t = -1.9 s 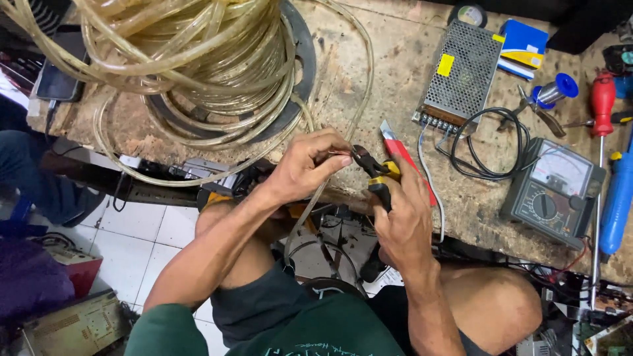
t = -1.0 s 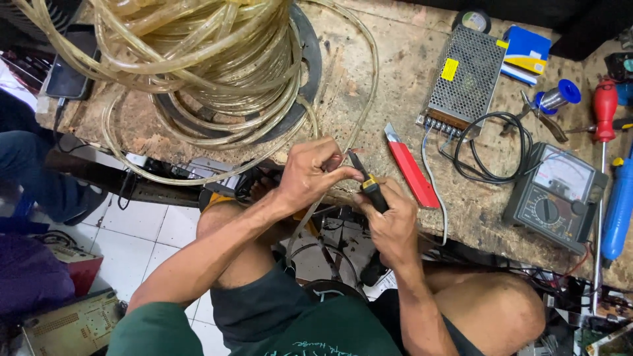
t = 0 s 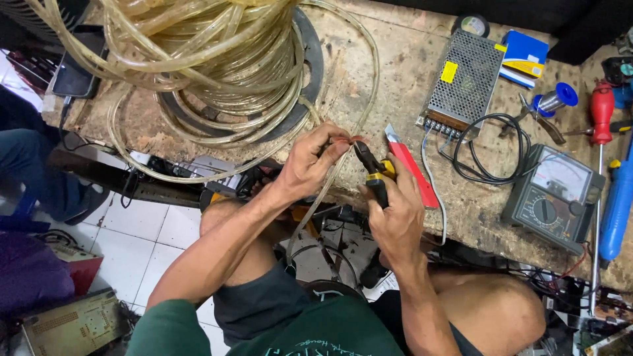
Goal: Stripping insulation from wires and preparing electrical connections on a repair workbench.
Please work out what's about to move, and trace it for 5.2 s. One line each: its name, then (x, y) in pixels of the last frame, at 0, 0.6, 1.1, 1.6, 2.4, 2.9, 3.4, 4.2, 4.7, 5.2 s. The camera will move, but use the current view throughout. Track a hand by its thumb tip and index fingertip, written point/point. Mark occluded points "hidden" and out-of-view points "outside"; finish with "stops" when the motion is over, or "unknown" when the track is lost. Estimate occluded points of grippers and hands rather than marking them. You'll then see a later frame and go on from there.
yellow and black cutting pliers: (374, 170) (368, 165) (367, 166) (367, 164) (369, 161) (367, 165) (366, 160) (361, 175) (361, 169) (363, 175)
clear cable with copper wire ends: (345, 142) (339, 136) (340, 134) (337, 131) (338, 131) (339, 132) (340, 133) (336, 151) (333, 153) (335, 159)
left hand: (348, 144)/(352, 142) (342, 139)/(347, 145) (342, 140)/(343, 151) (338, 137)/(339, 153) (339, 137)/(340, 152) (338, 138)/(338, 151) (339, 137)/(339, 152) (355, 172)/(331, 165) (351, 167)/(335, 162) (351, 164)/(325, 168)
right hand: (362, 184)/(372, 180) (353, 180)/(368, 176) (366, 187)/(376, 188) (361, 179)/(377, 182) (358, 174)/(375, 174) (362, 180)/(380, 183) (354, 174)/(368, 173) (350, 189)/(359, 192) (356, 184)/(366, 187) (345, 189)/(351, 188)

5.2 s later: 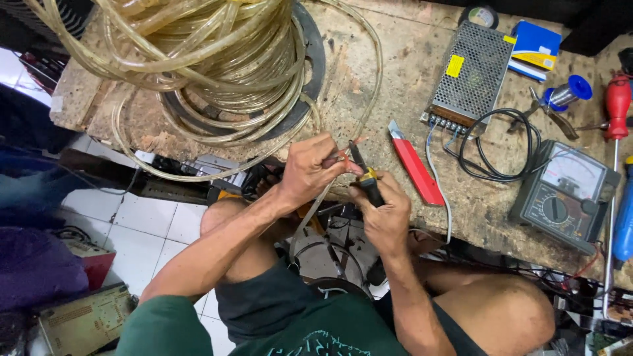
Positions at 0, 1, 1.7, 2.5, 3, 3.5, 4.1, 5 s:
yellow and black cutting pliers: (365, 174) (397, 143) stops
clear cable with copper wire ends: (336, 157) (345, 169) (361, 153) (388, 142) (388, 151) (389, 155) (391, 170) (385, 169)
black, yellow and white box: (593, 30) (593, 30) (593, 30) (593, 30) (593, 30) (593, 30) (593, 30) (614, 6)
left hand: (352, 163)/(326, 167) (344, 159)/(356, 162) (360, 152)/(364, 159) (382, 149)/(392, 144) (381, 154)/(391, 151) (383, 159)/(393, 159) (395, 176)/(400, 173) (383, 170)/(387, 170)
right hand: (347, 188)/(352, 187) (420, 154)/(436, 145) (609, 38)/outside (433, 146)/(442, 122) (394, 157)/(397, 156) (415, 151)/(407, 142) (405, 164)/(414, 173) (597, 5)/outside

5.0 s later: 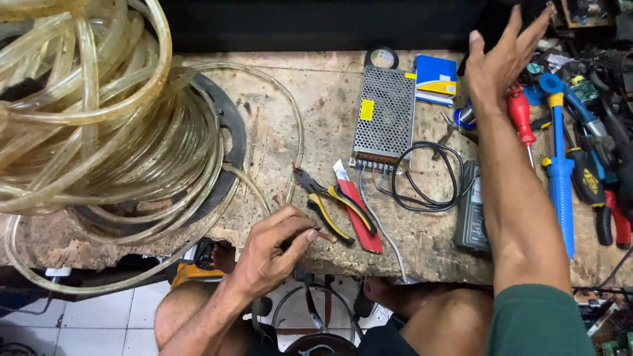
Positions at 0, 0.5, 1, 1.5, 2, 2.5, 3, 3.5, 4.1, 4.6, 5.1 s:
clear cable with copper wire ends: (315, 232) (311, 226) (310, 225) (310, 225) (308, 222) (308, 223) (316, 217) (298, 241) (293, 239) (287, 250) (288, 271)
black, yellow and white box: (487, 32) (495, 39) (499, 30) (494, 30) (498, 31) (487, 53) stops
left hand: (312, 236)/(318, 232) (311, 234)/(318, 230) (309, 231)/(316, 227) (308, 231)/(316, 228) (308, 230)/(317, 228) (307, 229)/(316, 226) (309, 217)/(320, 218) (292, 236)/(297, 234) (300, 302)/(303, 290) outside (290, 288)/(265, 247)
right hand: (474, 33)/(516, 4) (509, 39)/(555, 21) (476, 50)/(507, 29) (469, 40)/(510, 13) (481, 51)/(515, 23) (460, 84)/(474, 66) (322, 229)/(320, 219) (308, 243)/(305, 238) (314, 233)/(313, 227) (313, 248)/(312, 241) (303, 263)/(305, 256)

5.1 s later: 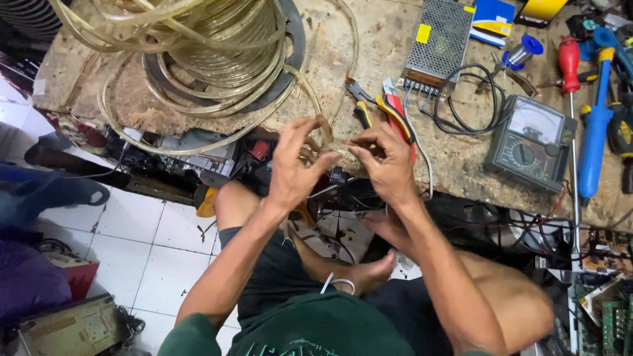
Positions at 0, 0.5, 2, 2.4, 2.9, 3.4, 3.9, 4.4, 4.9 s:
left hand: (342, 154)/(322, 124) (336, 126)/(336, 127) (341, 142)/(347, 139) (328, 137)/(328, 134) (316, 141)/(315, 128) (325, 153)/(328, 141) (338, 144)/(344, 143) (338, 141)/(343, 141) (340, 146)/(342, 145)
right hand: (352, 144)/(354, 139) (351, 135)/(351, 129) (369, 139)/(368, 135) (364, 142)/(366, 137) (360, 144)/(360, 138) (353, 152)/(354, 146) (361, 140)/(363, 135) (363, 135)/(363, 132) (372, 141)/(371, 134)

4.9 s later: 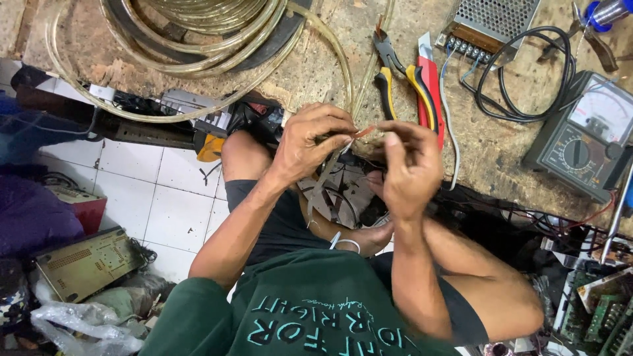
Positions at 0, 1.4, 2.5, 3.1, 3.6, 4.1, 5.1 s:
yellow and black cutting pliers: (398, 73) (427, 124) (425, 159) (379, 160) (377, 157) (377, 151) (379, 141)
clear cable with copper wire ends: (354, 135) (366, 133) (357, 133) (355, 118) (355, 119) (351, 116) (350, 111)
left hand: (352, 136)/(354, 133) (362, 136)/(362, 132) (352, 135)/(357, 124) (351, 126)/(353, 117) (348, 127)/(353, 120) (344, 124)/(353, 118) (341, 114)/(353, 113)
right hand: (393, 133)/(393, 123) (421, 163)/(399, 150) (391, 189)/(388, 188) (367, 177)/(382, 174) (363, 174)/(381, 176) (362, 161)/(377, 167) (372, 153)/(389, 162)

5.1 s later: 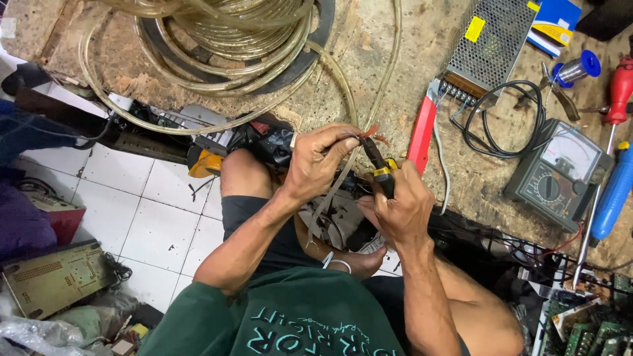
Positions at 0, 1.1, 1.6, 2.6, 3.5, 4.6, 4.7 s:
yellow and black cutting pliers: (380, 165) (379, 153) (381, 152) (386, 146) (384, 148) (368, 185) (367, 187)
clear cable with copper wire ends: (360, 135) (356, 127) (356, 129) (355, 126) (359, 125) (347, 154) (345, 157)
left hand: (352, 138)/(362, 138) (348, 132)/(357, 135) (348, 131)/(359, 134) (352, 125)/(359, 130) (356, 128)/(364, 129) (359, 182)/(357, 163) (357, 181)/(353, 166)
right hand: (373, 175)/(388, 184) (376, 165)/(388, 166) (381, 168)/(393, 166) (394, 155)/(404, 160) (380, 159)/(394, 158) (357, 197)/(368, 206) (359, 203)/(370, 211)

